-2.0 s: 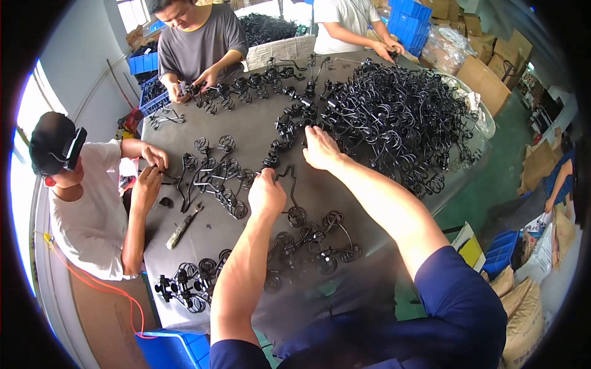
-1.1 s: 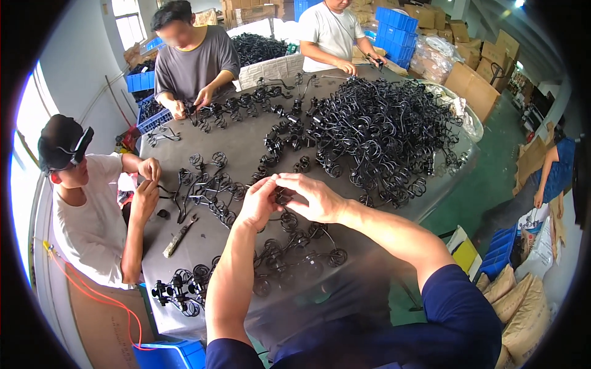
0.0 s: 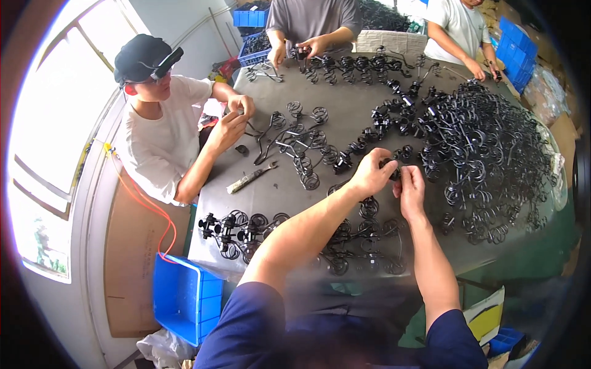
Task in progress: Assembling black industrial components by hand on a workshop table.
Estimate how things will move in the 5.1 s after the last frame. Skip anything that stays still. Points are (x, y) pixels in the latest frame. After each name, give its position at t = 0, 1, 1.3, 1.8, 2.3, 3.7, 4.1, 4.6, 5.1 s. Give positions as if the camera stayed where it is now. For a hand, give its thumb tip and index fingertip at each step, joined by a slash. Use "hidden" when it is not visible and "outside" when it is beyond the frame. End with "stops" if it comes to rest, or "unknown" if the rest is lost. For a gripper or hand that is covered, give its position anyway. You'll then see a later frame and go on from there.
black wire holder with spiral rings: (374, 201) hidden hidden (379, 208) (379, 208) (370, 205) (372, 202) (365, 193) (345, 193)
black plastic clamp: (393, 172) (402, 162) (407, 168) (386, 174) (385, 174) (381, 177) (387, 165) (384, 166) (358, 167)
left hand: (394, 162)/(388, 154) (397, 161)/(392, 156) (403, 163)/(398, 157) (389, 167)/(385, 159) (388, 167)/(384, 159) (377, 171)/(380, 153) (378, 171)/(385, 152) (378, 157)/(379, 155) (355, 156)/(355, 161)
right hand: (403, 167)/(400, 173) (410, 167)/(404, 162) (412, 172)/(407, 167) (400, 177)/(395, 175) (401, 174)/(392, 171) (376, 187)/(382, 160) (382, 176)/(387, 157) (386, 177)/(390, 159) (351, 176)/(362, 161)

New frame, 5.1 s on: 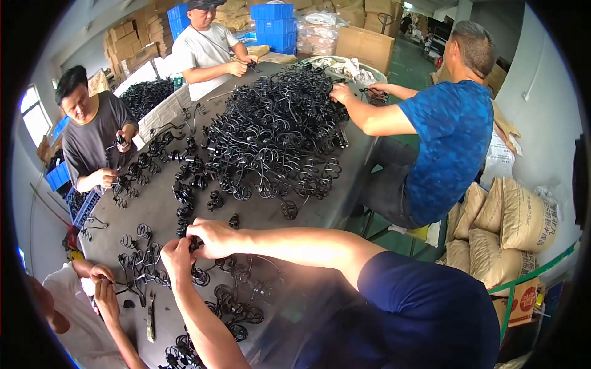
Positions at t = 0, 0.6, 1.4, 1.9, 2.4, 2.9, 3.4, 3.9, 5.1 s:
black wire holder with spiral rings: (205, 268) (207, 269) (208, 270) (210, 265) (212, 266) (212, 261) (212, 260) (210, 262) (216, 256)
left hand: (185, 238)/(190, 241) (182, 247)/(187, 256) (186, 245)/(193, 249) (187, 237)/(196, 239) (188, 238)/(195, 238) (188, 240)/(195, 241) (190, 240)/(195, 240) (194, 238)/(199, 240) (195, 238)/(196, 236)
right hand: (194, 255)/(191, 237) (197, 259)/(194, 248) (199, 261)/(194, 246) (198, 257)/(196, 241) (196, 251)/(190, 232) (227, 236)/(223, 232) (229, 236)/(226, 231) (237, 217)/(230, 211) (233, 219)/(227, 215)

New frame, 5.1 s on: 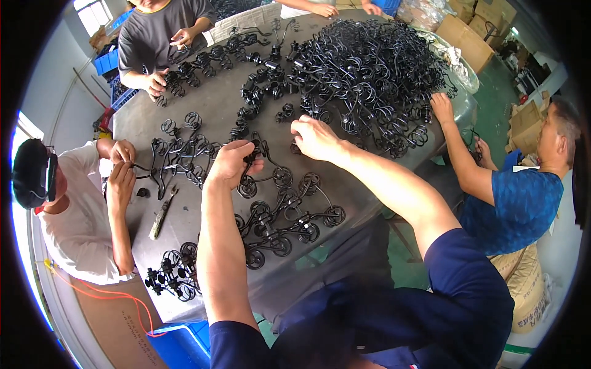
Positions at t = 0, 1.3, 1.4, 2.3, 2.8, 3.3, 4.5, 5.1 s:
black wire holder with spiral rings: (265, 170) (265, 170) (264, 171) (263, 176) (265, 171) (266, 170) (267, 150) (272, 155)
black plastic clamp: (252, 154) (252, 152) (252, 152) (257, 148) (252, 154) (253, 149) (248, 131) (255, 134)
small black screw knob: (295, 148) (295, 148) (295, 148) (295, 148) (295, 148) (288, 136) (279, 116) (273, 124)
left hand: (252, 143)/(251, 142) (250, 142)/(252, 141) (251, 142)/(251, 142) (262, 143)/(252, 141) (256, 142)/(253, 140) (249, 126)/(259, 143) (246, 123)/(244, 119) (257, 124)/(252, 117)
right hand: (299, 139)/(293, 133) (270, 144)/(272, 144) (269, 144)/(270, 144) (270, 157)/(266, 143) (292, 126)/(284, 122) (291, 142)/(284, 133) (280, 111)/(276, 101) (295, 131)/(293, 125)

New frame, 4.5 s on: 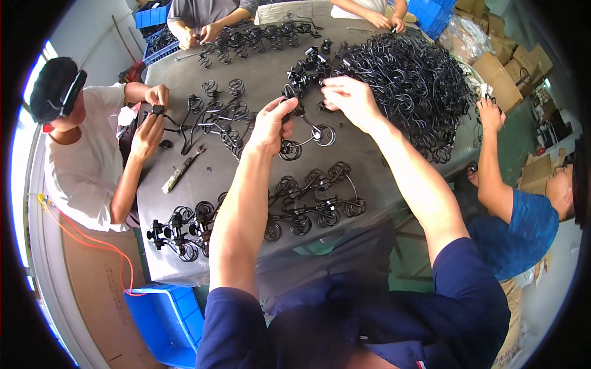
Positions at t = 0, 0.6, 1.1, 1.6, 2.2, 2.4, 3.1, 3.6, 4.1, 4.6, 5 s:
black wire holder with spiral rings: (306, 132) (310, 138) (311, 139) (311, 140) (312, 142) (309, 141) (310, 144) (311, 145) (318, 137) (318, 139) (319, 130)
black plastic clamp: (293, 111) (299, 115) (299, 117) (299, 116) (301, 118) (299, 118) (305, 120) (304, 121) (312, 116) stops
small black screw knob: (324, 104) (318, 110) (312, 115) (315, 115) (317, 118) (319, 115) (320, 122) (318, 122) (324, 117) stops
left hand: (296, 102)/(289, 99) (306, 106)/(298, 99) (303, 104)/(299, 99) (292, 90)/(304, 100) (292, 89)/(305, 100) (294, 89)/(306, 99) (300, 94)/(307, 101) (295, 93)/(305, 102) (308, 94)/(301, 95) (316, 102)/(307, 93) (304, 93)/(313, 102)
right hand: (327, 100)/(324, 90) (333, 123)/(332, 117) (318, 117)/(319, 113) (319, 110)/(322, 121) (321, 111)/(324, 128) (325, 110)/(327, 130) (324, 118)/(326, 124) (321, 122)/(327, 128) (323, 106)/(325, 125) (327, 116)/(325, 133) (336, 137)/(341, 123)

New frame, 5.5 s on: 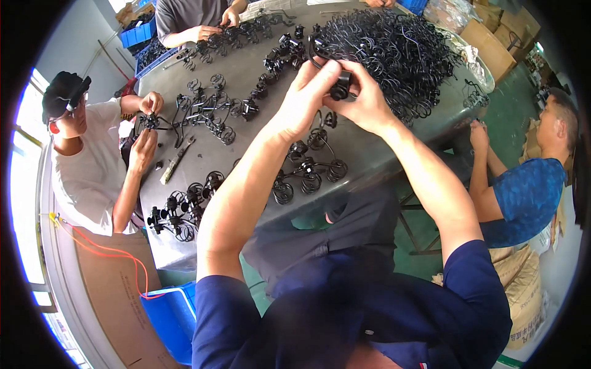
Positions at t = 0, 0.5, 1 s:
black wire holder with spiral rings: (325, 78) (362, 137) (334, 146)
black plastic clamp: (340, 86) (390, 145) (347, 145)
left hand: (337, 65)/(338, 61) (315, 177)/(305, 133) (315, 177)/(305, 136)
right hand: (330, 100)/(340, 63) (381, 139)/(353, 122) (351, 151)/(328, 122)

